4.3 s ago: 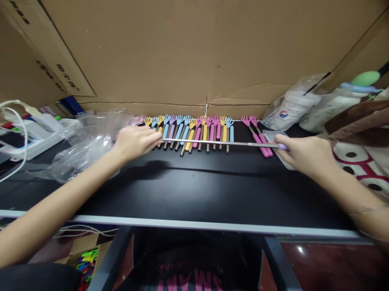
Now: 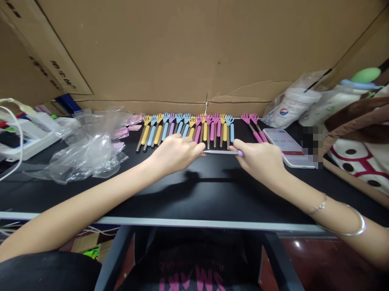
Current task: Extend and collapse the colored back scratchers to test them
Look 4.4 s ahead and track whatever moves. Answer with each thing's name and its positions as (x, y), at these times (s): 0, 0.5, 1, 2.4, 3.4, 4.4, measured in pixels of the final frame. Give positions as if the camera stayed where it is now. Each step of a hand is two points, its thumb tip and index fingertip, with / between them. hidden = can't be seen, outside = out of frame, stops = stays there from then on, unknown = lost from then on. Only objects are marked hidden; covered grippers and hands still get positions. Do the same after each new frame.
purple telescopic back scratcher: (218, 152) (217, 147) (216, 155) (213, 162) stops
left hand: (202, 151)/(192, 153) (200, 147)/(194, 143) (191, 158)/(193, 155) (178, 165)/(183, 157) stops
right hand: (233, 149)/(241, 155) (235, 151)/(241, 150) (235, 158)/(229, 156) (242, 166)/(243, 163) stops

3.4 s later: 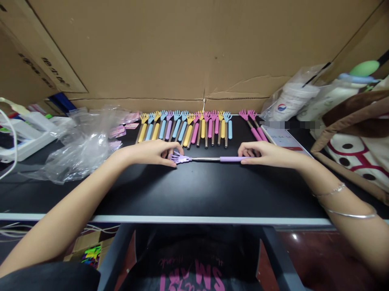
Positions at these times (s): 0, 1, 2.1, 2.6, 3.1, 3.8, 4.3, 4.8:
right hand: (239, 163)/(243, 160) (239, 163)/(242, 160) (239, 163)/(242, 159) (237, 163)/(238, 159) (233, 164)/(226, 159) stops

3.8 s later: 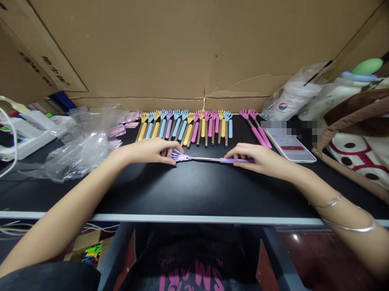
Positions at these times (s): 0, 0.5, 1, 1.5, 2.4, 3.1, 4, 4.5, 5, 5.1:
purple telescopic back scratcher: (211, 160) (212, 160) (211, 160) (220, 161) (274, 165) (264, 154) (257, 146) (249, 136) (247, 132) (248, 132)
right hand: (234, 164)/(227, 160) (234, 163)/(227, 159) (234, 163)/(226, 159) (246, 165)/(237, 162) (302, 184)/(292, 173) (277, 172)/(271, 162) (272, 179)/(261, 161) (259, 158)/(251, 145) (256, 152)/(249, 140) (256, 152)/(249, 140)

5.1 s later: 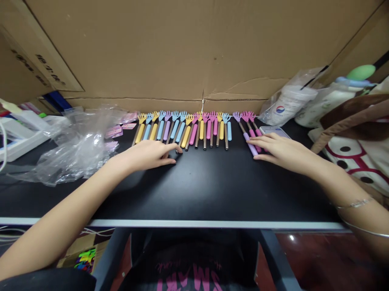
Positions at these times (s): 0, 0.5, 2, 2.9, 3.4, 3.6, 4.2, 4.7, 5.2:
blue claw back scratcher with metal shaft: (226, 132) (226, 132) (229, 136) (224, 155) (220, 174) (219, 190) (210, 174) (200, 168) (199, 169)
light blue handle sleeve: (229, 131) (229, 131) (232, 136) (227, 162) (224, 182) (225, 192) (217, 171) (229, 162) (225, 159)
left hand: (174, 160)/(178, 152) (173, 160)/(178, 151) (174, 160)/(179, 151) (176, 159)/(180, 154) (179, 160)/(183, 163) (185, 165)/(187, 168) (195, 175)/(197, 167) (182, 170)/(184, 163) (194, 168)/(192, 165)
right hand: (254, 155)/(247, 142) (253, 156)/(246, 146) (231, 146)/(231, 140) (225, 157)/(225, 158) (218, 177)/(220, 177) (216, 192)/(218, 191) (220, 178)/(218, 177) (231, 164)/(226, 161) (224, 160)/(223, 158)

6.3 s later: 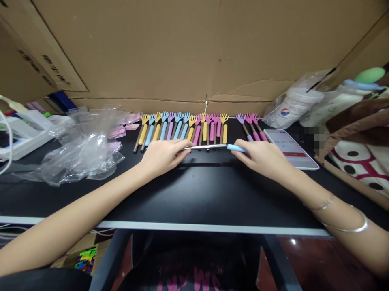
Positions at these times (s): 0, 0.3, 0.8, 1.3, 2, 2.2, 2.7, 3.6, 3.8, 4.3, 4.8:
blue claw back scratcher with metal shaft: (193, 148) (193, 150) (193, 150) (192, 150) (193, 151) (192, 151) (194, 154) (194, 151) (194, 153) (196, 156) (196, 157)
light blue handle sleeve: (242, 150) (243, 151) (242, 156) (242, 155) (243, 155) (244, 155) (244, 155) (242, 158) (242, 160) (243, 154) (240, 158)
left hand: (189, 150)/(189, 147) (191, 152)/(191, 148) (191, 152)/(191, 149) (191, 151)/(192, 147) (190, 153)/(193, 148) (191, 153)/(193, 149) (192, 156)/(194, 153) (192, 154)/(195, 148) (192, 154)/(196, 149) (194, 158)/(196, 155) (194, 158)/(196, 156)
right hand: (234, 151)/(238, 153) (233, 152)/(239, 154) (232, 157)/(236, 159) (231, 157)/(235, 159) (231, 157)/(234, 159) (231, 157)/(235, 159) (231, 157)/(236, 158) (227, 161)/(227, 162) (226, 163)/(226, 165) (232, 155)/(236, 156) (226, 161)/(231, 161)

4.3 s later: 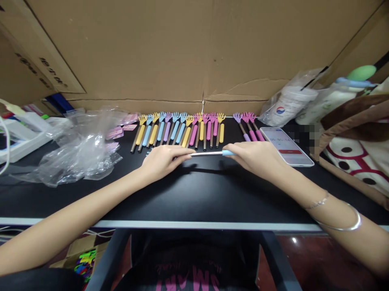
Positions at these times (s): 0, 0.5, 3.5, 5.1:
right hand: (228, 153)/(232, 154) (222, 159)/(227, 160) unknown

